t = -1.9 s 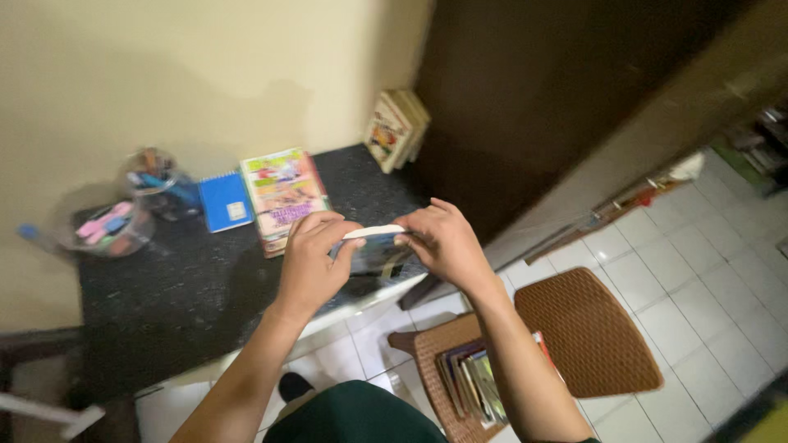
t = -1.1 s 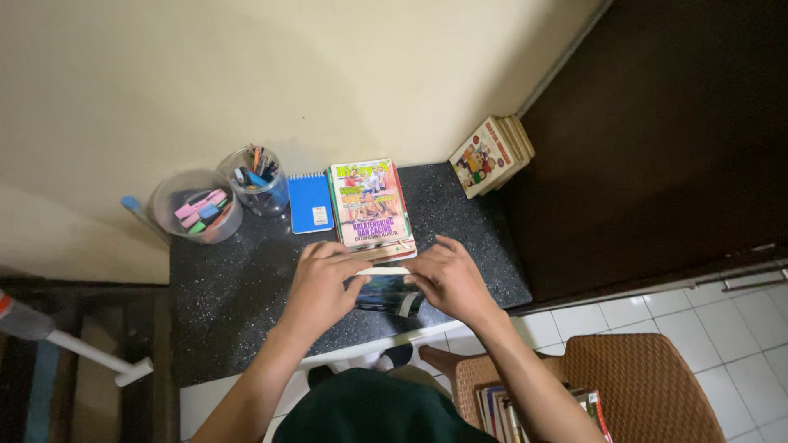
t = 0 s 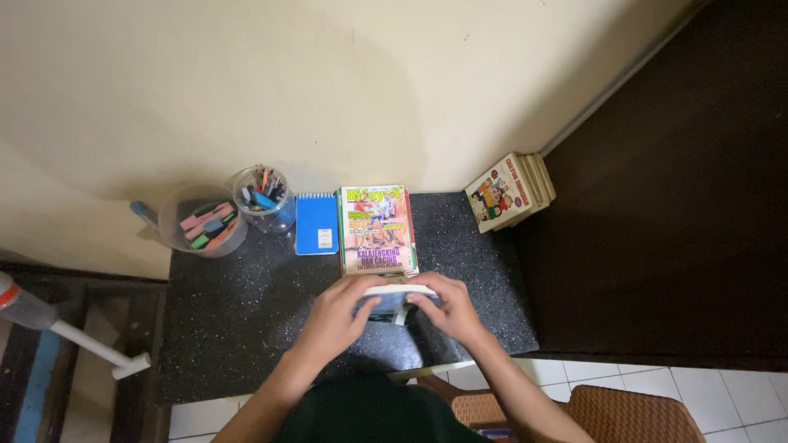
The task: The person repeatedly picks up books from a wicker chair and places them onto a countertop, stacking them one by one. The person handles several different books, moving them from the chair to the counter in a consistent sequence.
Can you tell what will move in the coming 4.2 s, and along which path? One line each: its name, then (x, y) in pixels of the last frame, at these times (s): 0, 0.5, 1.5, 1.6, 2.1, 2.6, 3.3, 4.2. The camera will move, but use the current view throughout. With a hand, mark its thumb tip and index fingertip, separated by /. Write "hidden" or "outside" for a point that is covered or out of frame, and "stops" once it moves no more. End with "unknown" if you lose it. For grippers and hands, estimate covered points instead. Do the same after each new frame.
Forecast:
blue Islam book with landscape cover: (394, 303) (389, 292) (374, 231) (372, 230) (366, 215) (440, 266) stops
left hand: (374, 303)/(377, 284) (367, 294)/(376, 281) (342, 231)/(336, 201) (344, 229)/(339, 200) (347, 222)/(339, 185) (351, 222)/(339, 174) (467, 259)/(471, 197) outside
right hand: (412, 298)/(410, 285) (407, 291)/(402, 279) (380, 307)/(368, 244) (382, 311)/(363, 246) (372, 280)/(355, 223) (362, 235)/(372, 187) (524, 266)/(561, 225) outside

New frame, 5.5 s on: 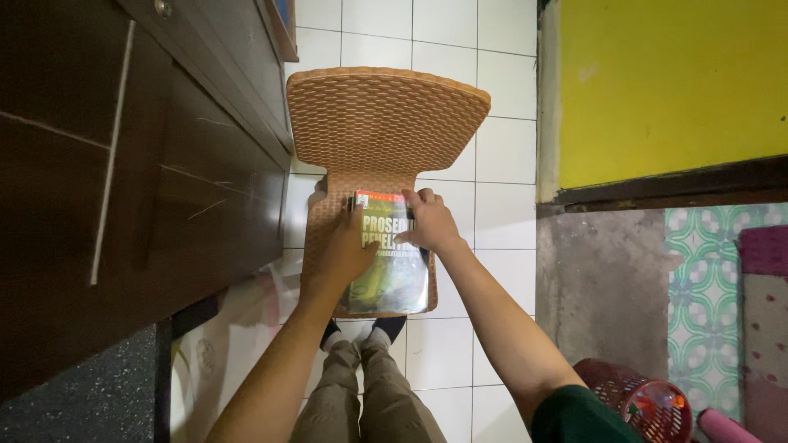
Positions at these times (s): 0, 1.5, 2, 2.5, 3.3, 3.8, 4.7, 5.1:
dark green Prosedur Penelitian book: (389, 251) outside hidden outside outside outside outside outside
left hand: (378, 244)/(363, 202) outside unknown
right hand: (399, 243)/(405, 190) outside unknown

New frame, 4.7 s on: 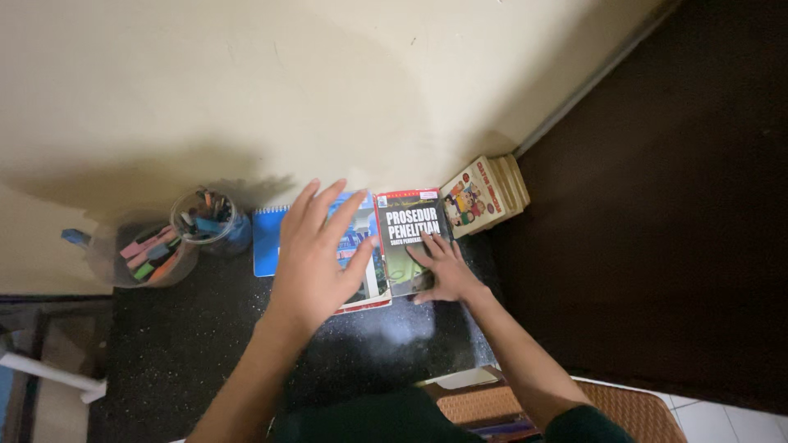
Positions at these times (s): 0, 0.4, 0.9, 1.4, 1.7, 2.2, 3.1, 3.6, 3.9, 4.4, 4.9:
dark green Prosedur Penelitian book: (415, 241) (460, 260) stops
left hand: (371, 241)/(362, 194) (390, 241)/(378, 182) (501, 308)/(514, 243) outside/(727, 420) outside outside outside outside outside outside outside
right hand: (417, 302)/(408, 247) (441, 242)/(459, 196) (580, 324)/(636, 275) outside outside outside outside outside outside outside outside

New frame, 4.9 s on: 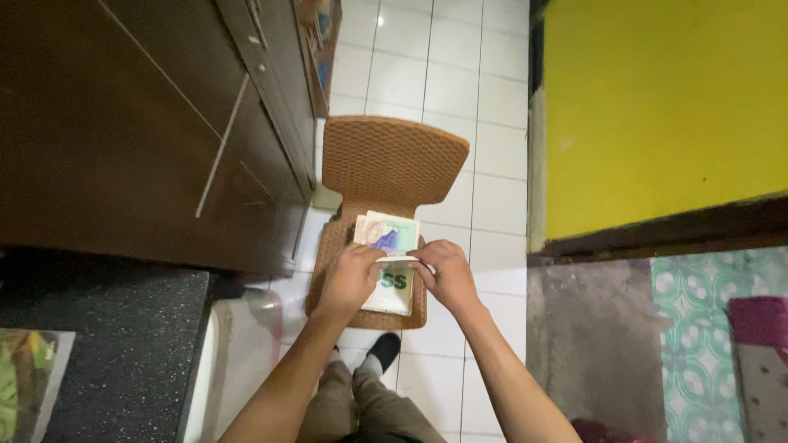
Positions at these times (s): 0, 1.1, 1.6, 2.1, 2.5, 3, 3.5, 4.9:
blue and orange Sistem Teknologi Informasi book: (396, 260) outside outside outside outside outside outside outside
left hand: (375, 264)/(382, 256) outside outside unknown
right hand: (411, 264)/(412, 256) outside outside outside outside outside outside outside

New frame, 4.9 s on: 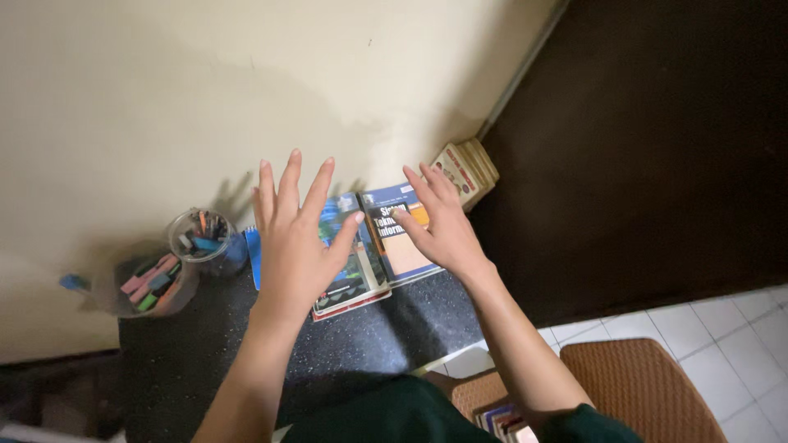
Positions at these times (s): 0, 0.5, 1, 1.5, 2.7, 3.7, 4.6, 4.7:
white SPSS book: outside outside outside outside outside outside (614, 363) (568, 349)
left hand: (358, 216)/(331, 163) (450, 266)/(437, 203) (596, 375)/(607, 312) outside (616, 441)/(619, 404) (641, 419)/(638, 413) (594, 359)/(584, 343) (552, 350)/(540, 332)
right hand: (396, 215)/(409, 169) (517, 254)/(546, 202) (680, 399)/(735, 359) outside outside/(648, 440) outside (636, 370)/(660, 353) (594, 358)/(612, 344)

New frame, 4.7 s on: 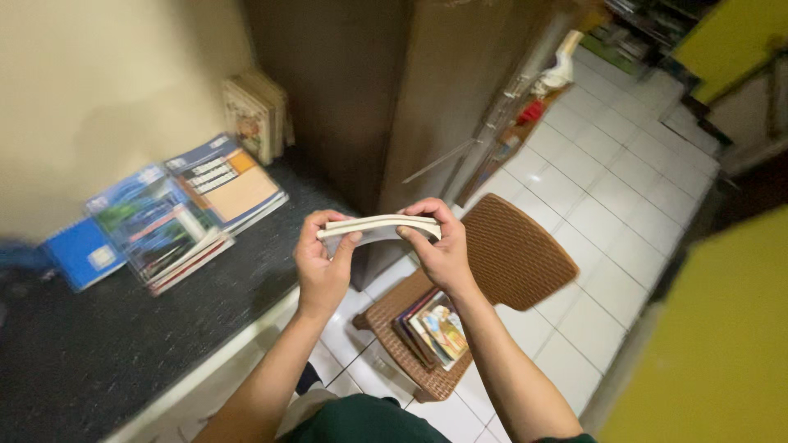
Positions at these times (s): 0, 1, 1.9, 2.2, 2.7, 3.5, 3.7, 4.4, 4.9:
white SPSS book: (379, 230) (232, 291) (238, 306) (230, 311) (233, 295) (248, 272) (245, 253) (253, 251) (245, 247)
left hand: (358, 232)/(343, 220) (201, 304)/(191, 297) (210, 331)/(202, 317) (201, 329)/(192, 315) (199, 308)/(200, 298) (191, 258)/(149, 215) (166, 241)/(111, 189) (141, 243)/(96, 199) (149, 244)/(106, 203)
right hand: (400, 229)/(408, 213) (241, 281)/(238, 271) (248, 304)/(243, 292) (237, 306)/(230, 293) (244, 286)/(227, 278) (262, 248)/(252, 236) (249, 224)/(236, 212) (241, 254)/(212, 214) (273, 297)/(227, 251)

